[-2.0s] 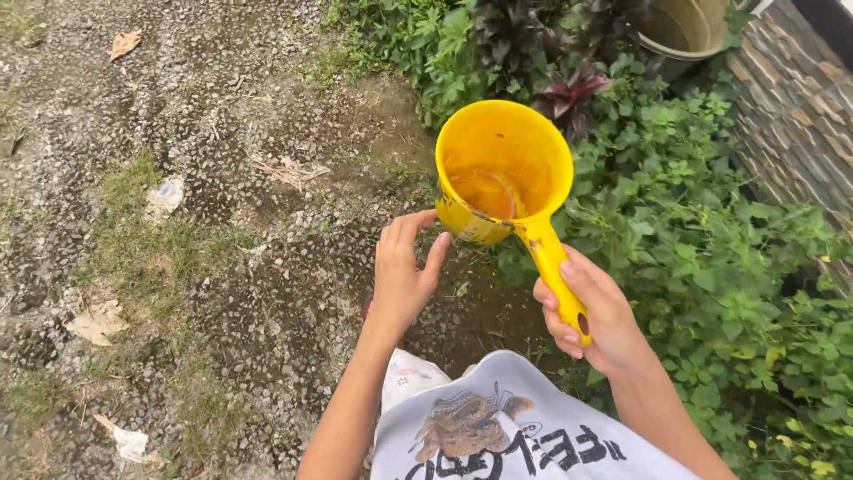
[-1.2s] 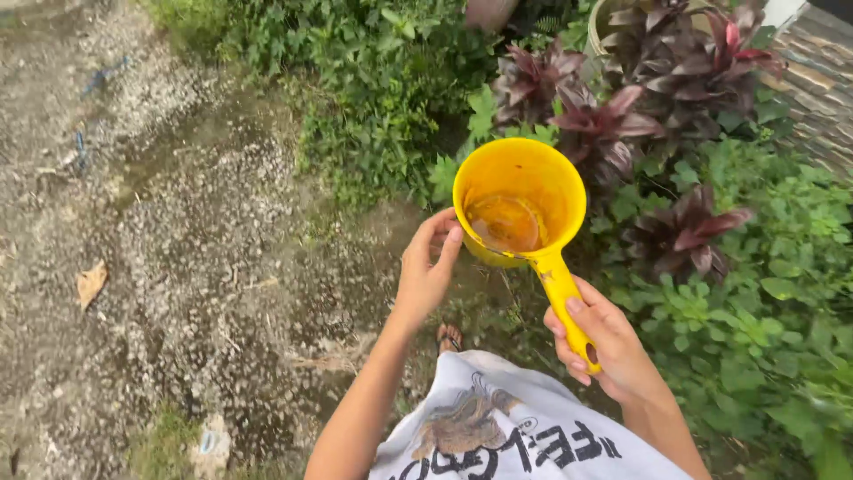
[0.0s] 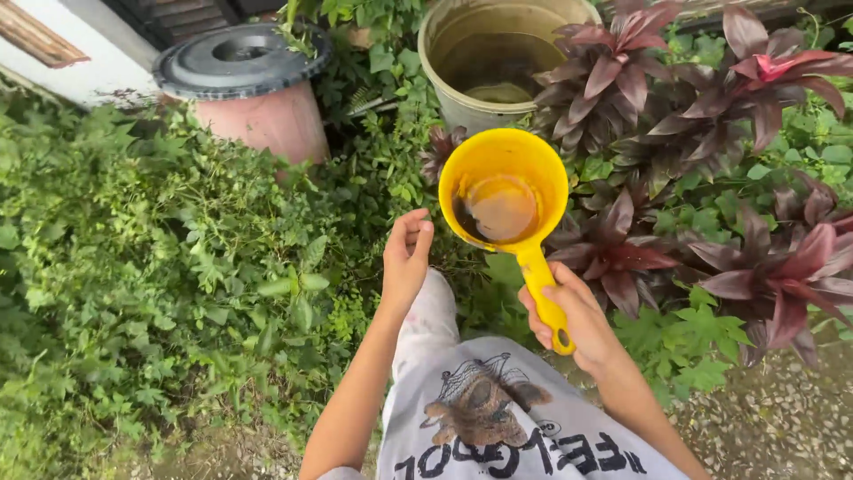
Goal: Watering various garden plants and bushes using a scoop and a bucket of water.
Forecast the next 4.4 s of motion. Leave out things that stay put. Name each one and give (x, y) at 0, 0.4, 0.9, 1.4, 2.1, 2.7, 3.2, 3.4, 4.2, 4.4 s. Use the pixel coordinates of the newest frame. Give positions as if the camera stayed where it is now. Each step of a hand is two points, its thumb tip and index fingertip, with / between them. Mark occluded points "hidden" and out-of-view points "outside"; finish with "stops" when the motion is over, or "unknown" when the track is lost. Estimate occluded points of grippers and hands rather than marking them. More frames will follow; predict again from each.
yellow plastic water scoop: (507, 205) (492, 124) (544, 64) (485, 85) (516, 96) (660, 411) outside outside outside outside
left hand: (430, 229)/(427, 216) (432, 119)/(429, 115) (437, 80)/(425, 80) (439, 73)/(427, 79) (442, 79)/(419, 61) (614, 165)/(606, 133) outside outside outside outside
right hand: (545, 294)/(531, 282) (484, 182)/(481, 185) (516, 103)/(523, 103) (481, 116)/(488, 108) (481, 140)/(495, 139) (549, 473)/(591, 452) outside outside outside outside

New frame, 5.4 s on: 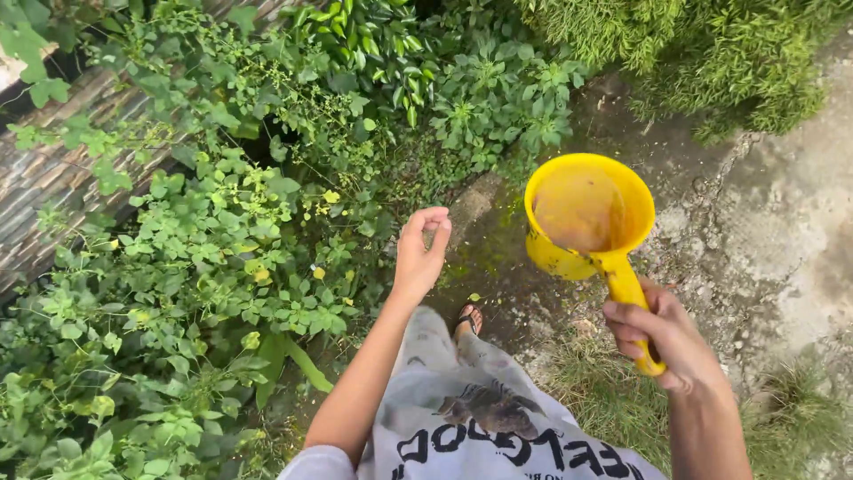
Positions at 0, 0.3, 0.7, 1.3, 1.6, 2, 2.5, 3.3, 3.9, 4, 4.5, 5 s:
yellow plastic water scoop: (590, 227) (593, 125) (566, 45) outside outside outside outside outside (239, 73) (232, 83) (248, 134) (200, 240)
left hand: (451, 226)/(447, 215) (442, 160)/(438, 153) (428, 95)/(423, 90) (394, 60)/(389, 58) (373, 59)/(369, 59) (334, 90)/(330, 91) (292, 132)/(286, 133) (269, 181)/(265, 180) (269, 253)/(264, 253) (279, 267)/(273, 267) (248, 329)/(243, 326) (171, 452)/(166, 448)
right hand: (612, 308)/(614, 297) (622, 187)/(619, 183) (596, 76)/(595, 79) outside outside outside outside (332, 9)/(328, 5) (308, 98)/(304, 93) (304, 110)/(298, 103) (315, 171)/(310, 163) (267, 274)/(262, 264)

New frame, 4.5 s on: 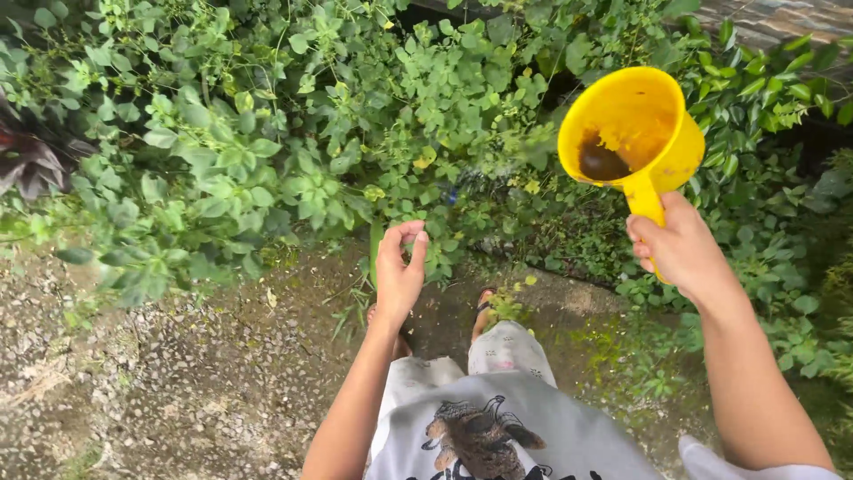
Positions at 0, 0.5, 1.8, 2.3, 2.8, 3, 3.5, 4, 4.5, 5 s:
yellow plastic water scoop: (632, 139) (497, 157) (282, 131) (132, 126) (17, 140) outside outside outside outside outside
left hand: (422, 236)/(418, 226) (285, 242)/(283, 231) (118, 147)/(124, 138) (50, 189)/(58, 179) outside outside outside outside outside outside
right hand: (627, 225)/(632, 213) (498, 239)/(504, 227) (264, 223)/(287, 223) (131, 232)/(163, 229) (17, 238)/(51, 226) outside outside outside outside outside

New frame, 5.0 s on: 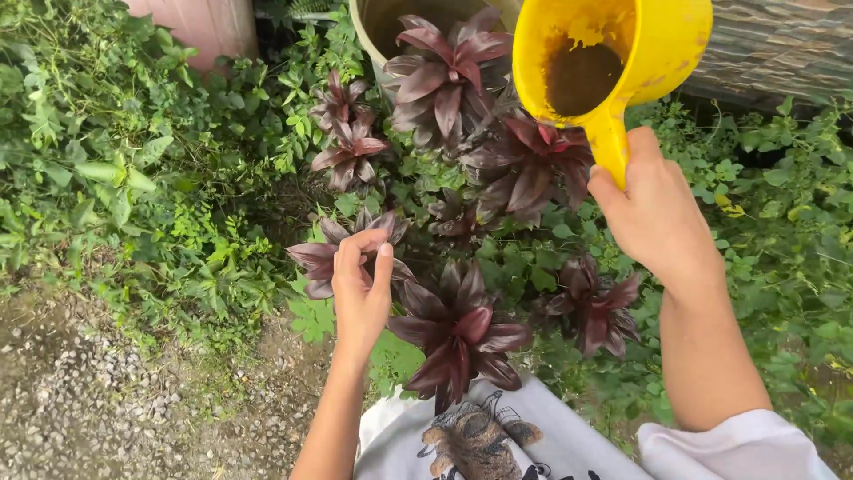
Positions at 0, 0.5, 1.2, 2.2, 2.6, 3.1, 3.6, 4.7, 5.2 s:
yellow plastic water scoop: (608, 56) (495, 26) (372, 225) (523, 347) (383, 227) (359, 69) outside outside (482, 45)
left hand: (387, 250)/(382, 236) (347, 253)/(342, 243) (244, 308)/(246, 292) (298, 320)/(302, 306) (212, 253)/(217, 240) (202, 173)/(208, 164) (230, 141)/(233, 135) (329, 76)/(331, 73) (372, 13)/(360, 11)
right hand: (594, 173)/(623, 162) (515, 123)/(543, 104) (374, 330)/(405, 319) (471, 468)/(506, 472) (344, 329)/(378, 325) (326, 167)/(352, 168) (325, 62)/(347, 55) (382, 37)/(398, 32) (445, 82)/(459, 75)

